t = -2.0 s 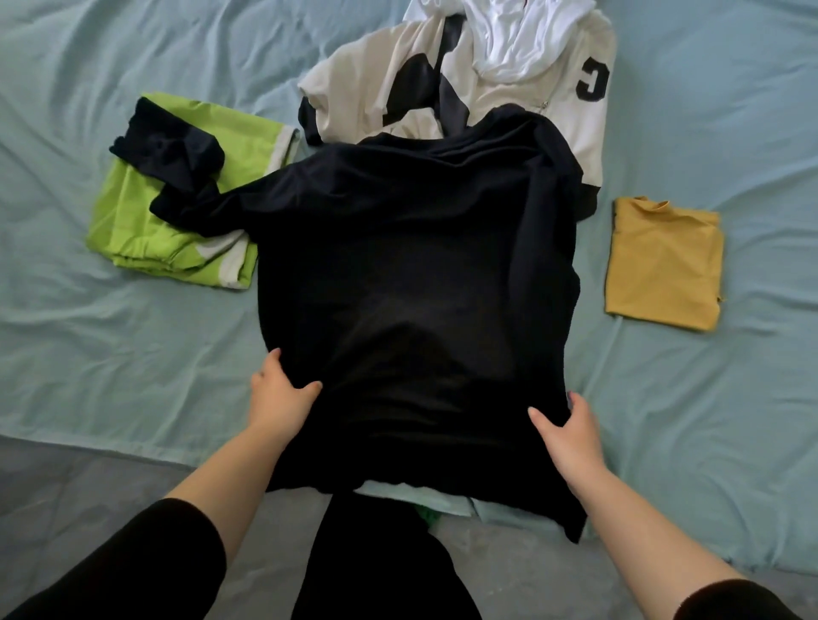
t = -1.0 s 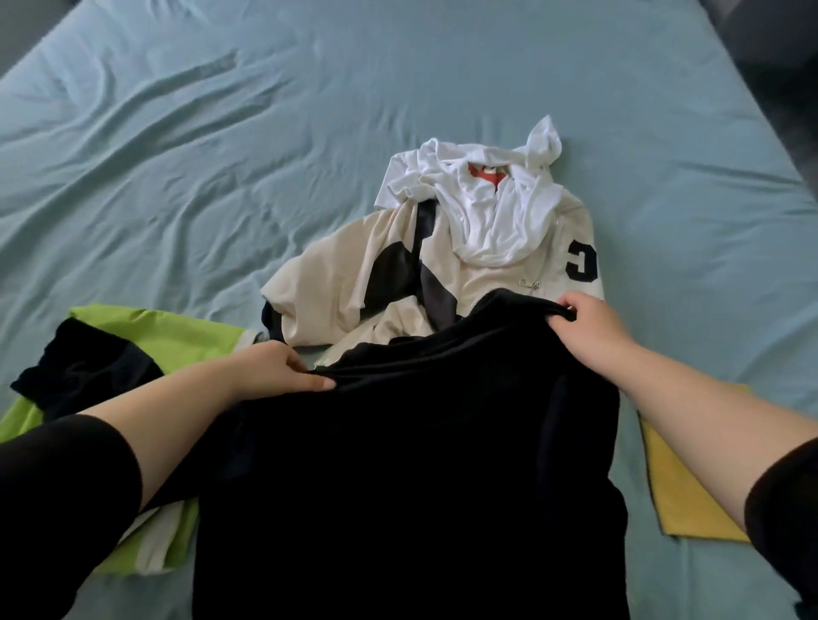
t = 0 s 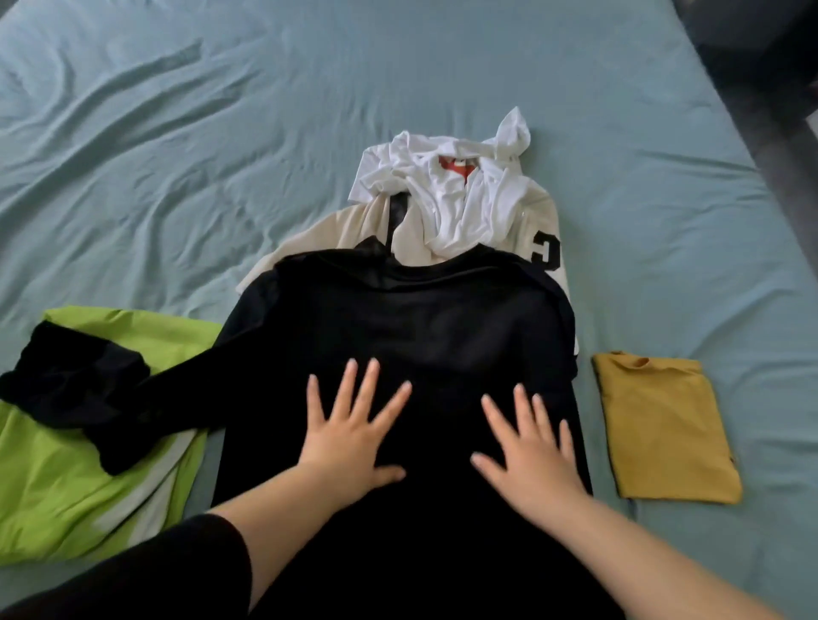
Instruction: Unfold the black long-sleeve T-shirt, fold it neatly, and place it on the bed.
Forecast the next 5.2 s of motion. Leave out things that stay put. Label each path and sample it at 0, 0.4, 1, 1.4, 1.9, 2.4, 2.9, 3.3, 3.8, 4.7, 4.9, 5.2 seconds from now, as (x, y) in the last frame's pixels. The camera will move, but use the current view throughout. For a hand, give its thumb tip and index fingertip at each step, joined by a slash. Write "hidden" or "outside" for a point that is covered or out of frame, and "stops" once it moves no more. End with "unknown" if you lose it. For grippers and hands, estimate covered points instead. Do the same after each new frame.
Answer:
black long-sleeve T-shirt: (409, 428) (406, 449) (414, 510) (397, 513) (385, 504) (413, 533) (502, 583) (501, 562) (659, 526) (751, 522) (719, 534) (507, 499)
left hand: (405, 465)/(400, 376) (389, 503)/(379, 434) (574, 616)/(513, 549) (565, 617)/(512, 554) (488, 603)/(475, 562) outside/(596, 568) outside outside outside outside outside (726, 337)/(708, 332)
right hand: (472, 453)/(485, 391) (456, 497)/(461, 432) outside outside (517, 546)/(515, 543) (742, 529)/(726, 510) outside outside outside outside outside (743, 438)/(671, 428)

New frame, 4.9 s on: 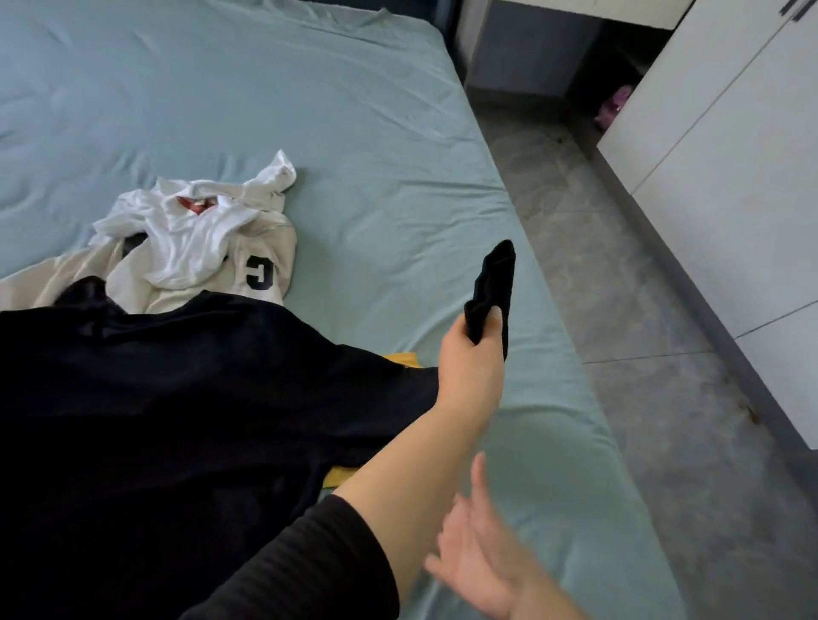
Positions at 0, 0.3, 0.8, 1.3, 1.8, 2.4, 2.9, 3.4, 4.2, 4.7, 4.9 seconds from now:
black long-sleeve T-shirt: (141, 492) (64, 507) (97, 510) (81, 504) (94, 502) (95, 502) (120, 488) (131, 475) (122, 473) (92, 500) (78, 506)
left hand: (496, 306)/(501, 304) (262, 327)/(267, 325) (71, 436)/(83, 424) outside outside (180, 395)/(189, 385) (326, 363)/(309, 364) (302, 335)/(308, 324) (159, 468)/(150, 415) (90, 553)/(55, 501) outside/(144, 595)
right hand: (473, 453)/(400, 479) (363, 412)/(335, 415) (273, 438)/(279, 437) (199, 440)/(200, 437) (201, 440)/(204, 444) (253, 455)/(245, 461) (298, 457)/(283, 460) (331, 473)/(301, 485) (180, 458)/(196, 413) (225, 545)/(252, 487) outside/(265, 565)

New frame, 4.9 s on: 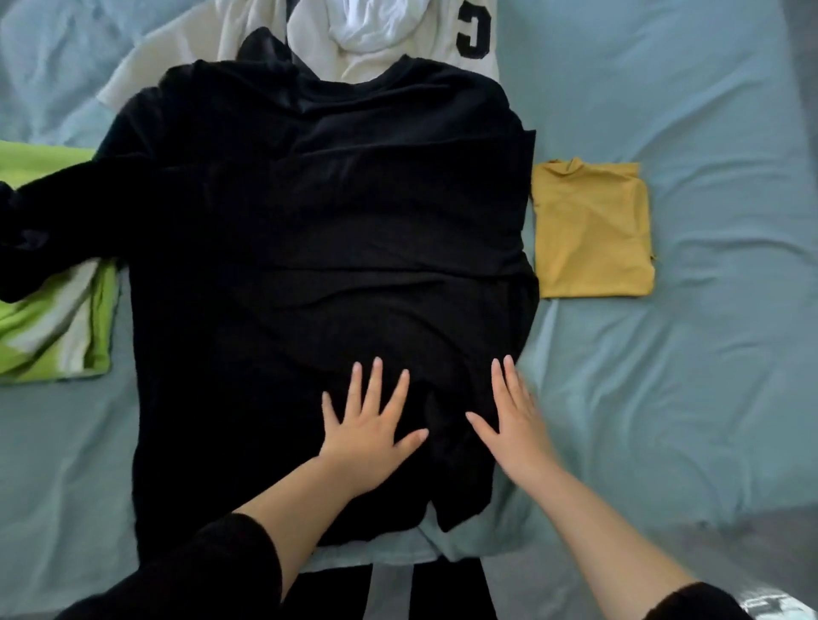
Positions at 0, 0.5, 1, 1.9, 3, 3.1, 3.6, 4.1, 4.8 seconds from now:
black long-sleeve T-shirt: (326, 288) (340, 312) (360, 318) (381, 332) (387, 310) (387, 314) (361, 325) (306, 345) (317, 322)
left hand: (427, 428)/(403, 366) (490, 540)/(450, 428) (481, 556)/(498, 492) (562, 438)/(542, 429) (378, 482)/(364, 418) (344, 500)/(324, 435) (168, 509)/(119, 499) (102, 558)/(112, 569) (216, 531)/(179, 453)
right hand: (467, 410)/(500, 357) (487, 511)/(477, 483) (543, 511)/(539, 515) (554, 468)/(553, 469) (507, 513)/(513, 458) (509, 516)/(516, 459) (349, 547)/(339, 497) (315, 565)/(251, 513) (229, 513)/(249, 426)

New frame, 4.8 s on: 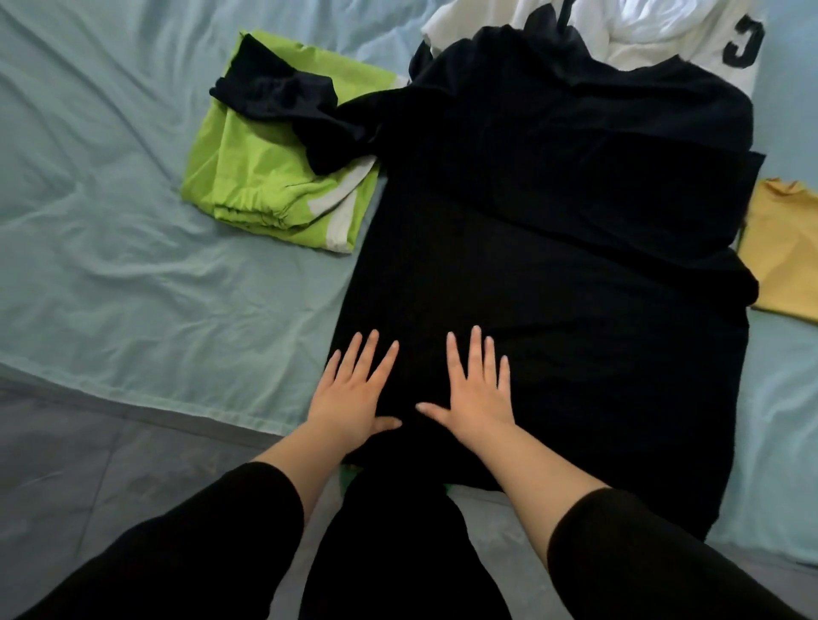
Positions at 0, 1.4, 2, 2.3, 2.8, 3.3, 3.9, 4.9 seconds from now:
black long-sleeve T-shirt: (556, 256) (516, 222) (502, 185) (459, 151) (410, 156) (352, 108) (549, 205) (565, 249)
left hand: (400, 416)/(393, 338) (256, 67)/(248, 75) outside outside outside outside (371, 163)/(353, 56) (483, 205)/(519, 152)
right hand: (418, 403)/(455, 333) (394, 268)/(409, 207) (281, 136)/(276, 142) (165, 55)/(225, 9) (142, 144)/(167, 88) (11, 32)/outside (468, 37)/(465, 41) (741, 208)/(739, 206)

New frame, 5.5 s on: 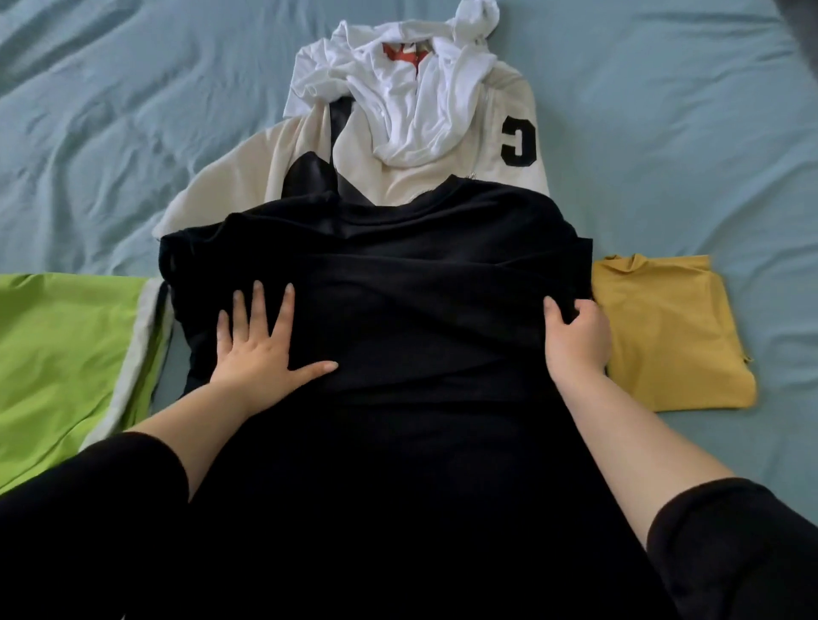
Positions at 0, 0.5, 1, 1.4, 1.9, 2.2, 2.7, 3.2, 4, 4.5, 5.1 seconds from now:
black long-sleeve T-shirt: (390, 415) (389, 408) (382, 413) (394, 425) (394, 434) (391, 443) (383, 471) (388, 485) (407, 586) (408, 568) (386, 460)
left hand: (333, 359)/(283, 283) (339, 363)/(306, 285) (290, 332)/(271, 279) (324, 454)/(320, 395) outside outside outside outside outside outside (202, 447)/(231, 431)
right hand: (552, 295)/(576, 300) (505, 285)/(514, 249) (452, 330)/(468, 283) (419, 442)/(429, 388) outside outside outside outside outside outside (580, 411)/(552, 399)

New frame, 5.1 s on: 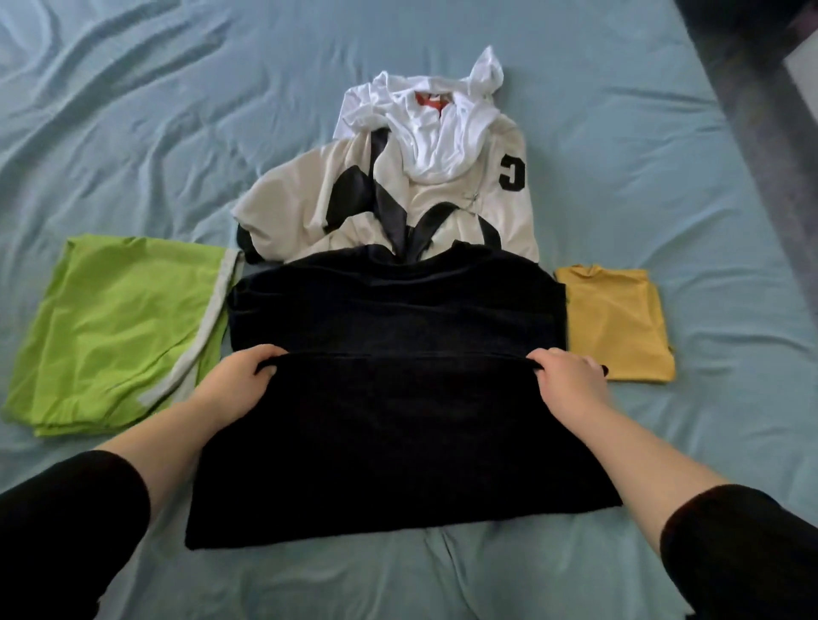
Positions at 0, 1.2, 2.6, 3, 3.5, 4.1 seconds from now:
black long-sleeve T-shirt: (403, 390) (408, 357) (405, 354) (389, 355) (400, 354) (425, 395)
left hand: (269, 369)/(290, 361) (383, 335)/(383, 298) (349, 433)/(348, 387) (441, 452)/(428, 401) (444, 443)/(475, 394) (517, 495)/(519, 443)
right hand: (545, 364)/(526, 359) (426, 331)/(418, 297) (461, 421)/(463, 383) (579, 409)/(600, 388) (595, 399)/(603, 420) (629, 464)/(639, 453)

